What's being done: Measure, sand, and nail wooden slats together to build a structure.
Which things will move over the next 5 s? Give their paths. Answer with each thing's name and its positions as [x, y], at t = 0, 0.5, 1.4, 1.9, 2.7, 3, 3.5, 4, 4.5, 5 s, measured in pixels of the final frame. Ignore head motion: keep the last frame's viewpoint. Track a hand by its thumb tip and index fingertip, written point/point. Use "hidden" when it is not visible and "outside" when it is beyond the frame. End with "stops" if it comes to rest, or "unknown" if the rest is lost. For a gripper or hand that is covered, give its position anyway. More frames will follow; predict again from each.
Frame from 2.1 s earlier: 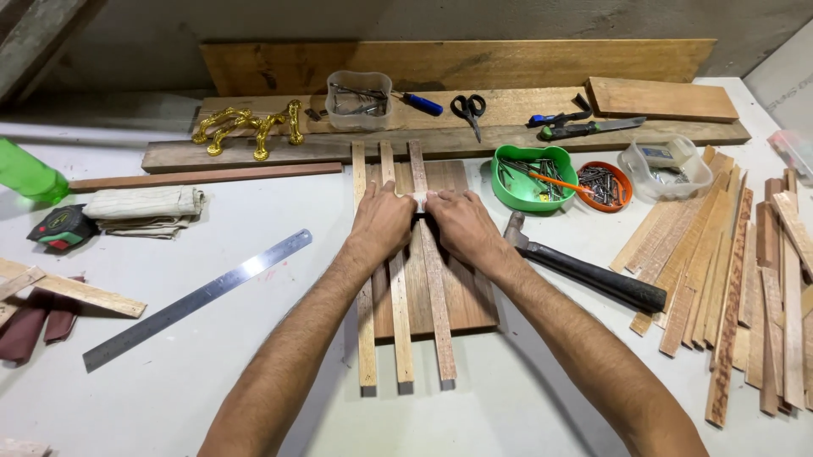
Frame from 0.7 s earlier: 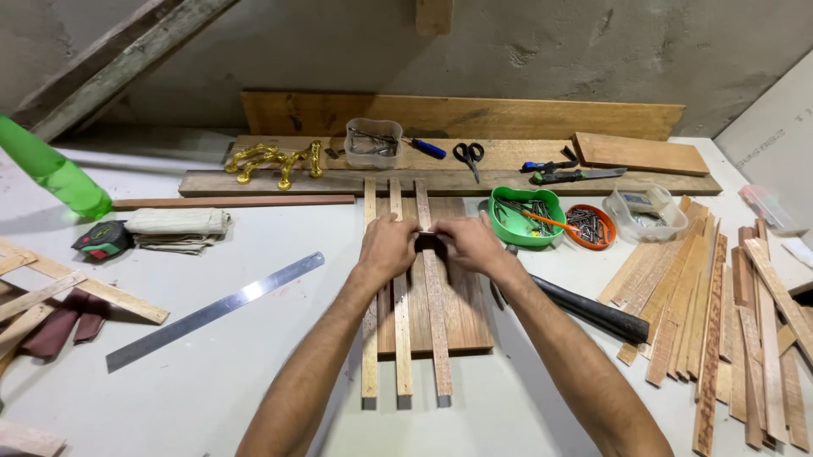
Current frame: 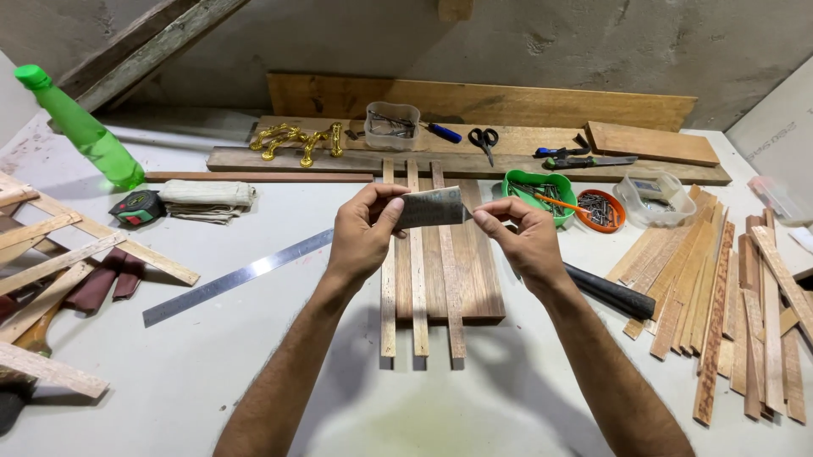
folded sandpaper piece: [431, 208] [418, 211] [302, 252] [268, 242] [262, 235] stops
steel ruler: [248, 273] [248, 273] [248, 273] [248, 273] [238, 279] [244, 277] [252, 278] [347, 242] [483, 234] [497, 244]
left hand: [402, 202]/[411, 197] [390, 212]/[399, 203] [284, 246]/[292, 243] [248, 227]/[242, 232] [238, 265]/[205, 262] [236, 291]/[223, 281] [240, 289]/[226, 282] [348, 247]/[337, 243] [419, 235]/[408, 235] [406, 241]/[393, 237]
right hand: [480, 217]/[478, 214] [446, 220]/[447, 217] [314, 245]/[309, 234] [270, 229]/[290, 235] [324, 252]/[319, 239] [326, 250]/[322, 238] [335, 245]/[334, 238] [358, 254]/[377, 244] [477, 246]/[482, 230] [488, 253]/[498, 246]

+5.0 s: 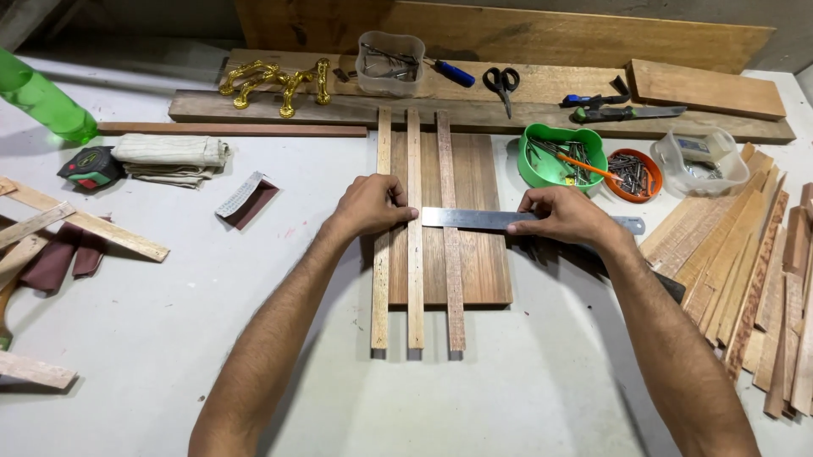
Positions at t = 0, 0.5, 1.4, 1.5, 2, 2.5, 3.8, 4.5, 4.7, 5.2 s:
steel ruler: [523, 221] [522, 217] [531, 214] [514, 216] [493, 213] [491, 202] [496, 227] [295, 259] [204, 265] [155, 277]
left hand: [415, 214]/[400, 209] [415, 219]/[394, 218] [390, 207]/[380, 207] [388, 210]/[377, 205] [386, 212]/[380, 203] [391, 214]/[381, 205] [391, 217]/[380, 212] [300, 214]/[294, 193] [211, 223]/[211, 208] [166, 242]/[150, 231]
right hand: [512, 232]/[523, 223] [507, 231]/[521, 224] [511, 223]/[518, 221] [498, 222]/[505, 217] [474, 223]/[471, 199] [477, 214]/[469, 199] [477, 233]/[484, 224] [305, 211]/[307, 214] [215, 225]/[221, 229] [176, 251]/[181, 233]

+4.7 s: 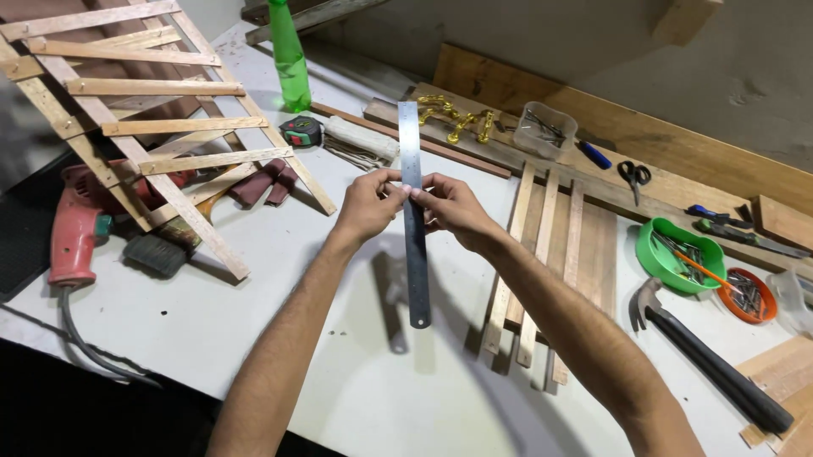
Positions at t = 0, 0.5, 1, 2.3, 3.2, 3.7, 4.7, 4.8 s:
steel ruler: [414, 212] [355, 216] [360, 220] [391, 227] stops
orange pencil: [708, 272] [708, 272] [708, 272] [708, 272] [708, 272] [708, 272] [717, 279] [727, 265]
left hand: [410, 189]/[409, 179] [350, 193]/[340, 182] [377, 189]/[370, 179] [736, 281]/[736, 266] [760, 293]/[762, 281] [744, 280]/[748, 270] [681, 239]/[685, 232] [657, 234]/[660, 226]
right hand: [413, 190]/[411, 196] [357, 202]/[362, 191] [394, 200]/[397, 196] [795, 321]/[793, 313] [772, 313]/[774, 300] [768, 303]/[777, 302] [760, 290]/[758, 291] [772, 284]/[764, 286]

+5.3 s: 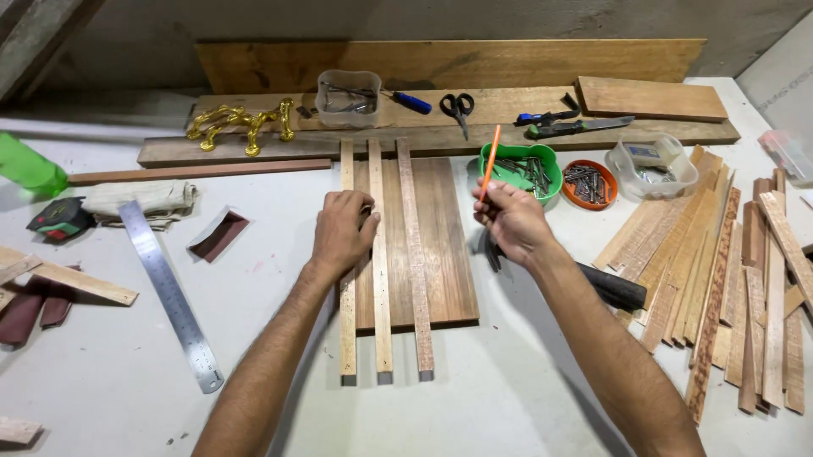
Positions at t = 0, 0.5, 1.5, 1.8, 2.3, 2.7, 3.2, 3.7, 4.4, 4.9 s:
orange pencil: [489, 165] [420, 182] [411, 166] [426, 170] [530, 210] [559, 227] [540, 216] [537, 210] stops
left hand: [375, 220]/[368, 207] [362, 221]/[366, 205] [361, 221]/[365, 204] [363, 221]/[368, 206] [481, 217]/[478, 211] [519, 224]/[516, 218] [510, 227]/[512, 220] [583, 250]/[578, 246] [665, 298]/[653, 264] [676, 309]/[661, 263]
right hand: [493, 183]/[482, 182] [404, 189]/[404, 191] [394, 174]/[393, 172] [409, 171]/[406, 176] [520, 227]/[520, 221] [556, 247]/[558, 234] [544, 221]/[559, 209] [629, 246]/[638, 235] [684, 329]/[706, 301] [697, 335]/[719, 308]

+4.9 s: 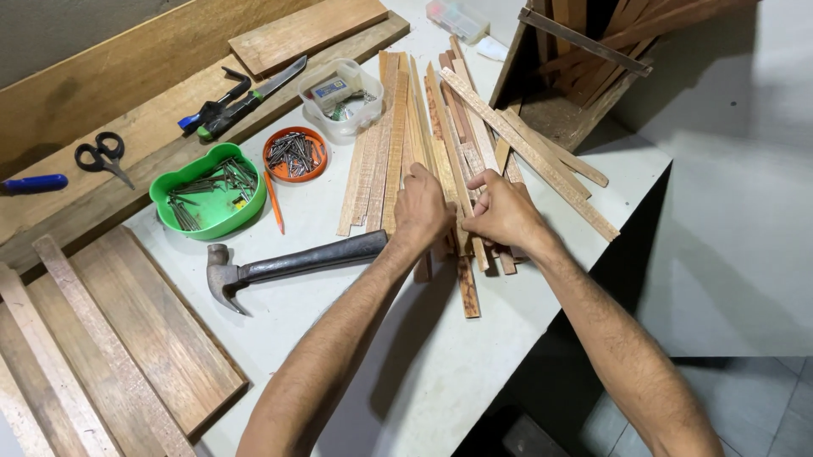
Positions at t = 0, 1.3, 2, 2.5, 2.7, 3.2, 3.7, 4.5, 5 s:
thin pale wooden slat: [426, 146] [419, 159] [416, 151] [414, 162] [374, 140] [141, 290] [94, 419] [65, 451] outside
left hand: [454, 207]/[419, 176] [448, 214]/[420, 194] [395, 190]/[409, 200] [393, 191]/[406, 219] [344, 212]/[350, 248] [69, 412]/[70, 400] outside outside outside
right hand: [469, 226]/[475, 189] [459, 221]/[468, 188] [446, 196]/[450, 182] [434, 166]/[439, 175] [395, 169]/[415, 160] [160, 328]/[113, 309] [91, 441]/[74, 430] outside outside

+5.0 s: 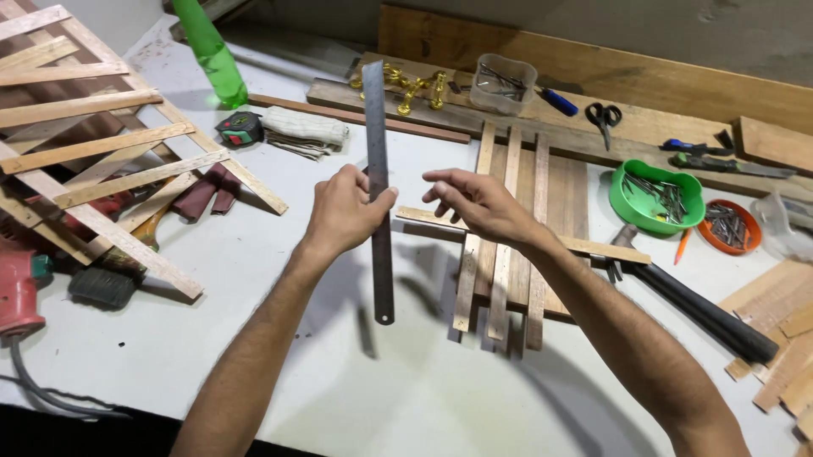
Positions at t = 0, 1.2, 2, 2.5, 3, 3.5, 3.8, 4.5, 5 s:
steel ruler: [379, 193] [507, 225] [509, 228] [501, 219] [382, 199] [313, 208] [315, 217] [322, 210] [322, 210]
left hand: [392, 194]/[365, 197] [409, 220]/[409, 213] [406, 223]/[408, 216] [412, 208]/[400, 202] [337, 226]/[331, 231] [291, 233]/[287, 232] [309, 235]/[291, 215] [472, 227]/[460, 209] [620, 261]/[608, 239]
right hand: [436, 194]/[423, 185] [494, 225]/[490, 217] [490, 226]/[488, 217] [488, 220]/[484, 209] [379, 222]/[354, 205] [308, 227]/[291, 211] [338, 206]/[318, 194] [537, 222]/[532, 204] [684, 302]/[681, 274]

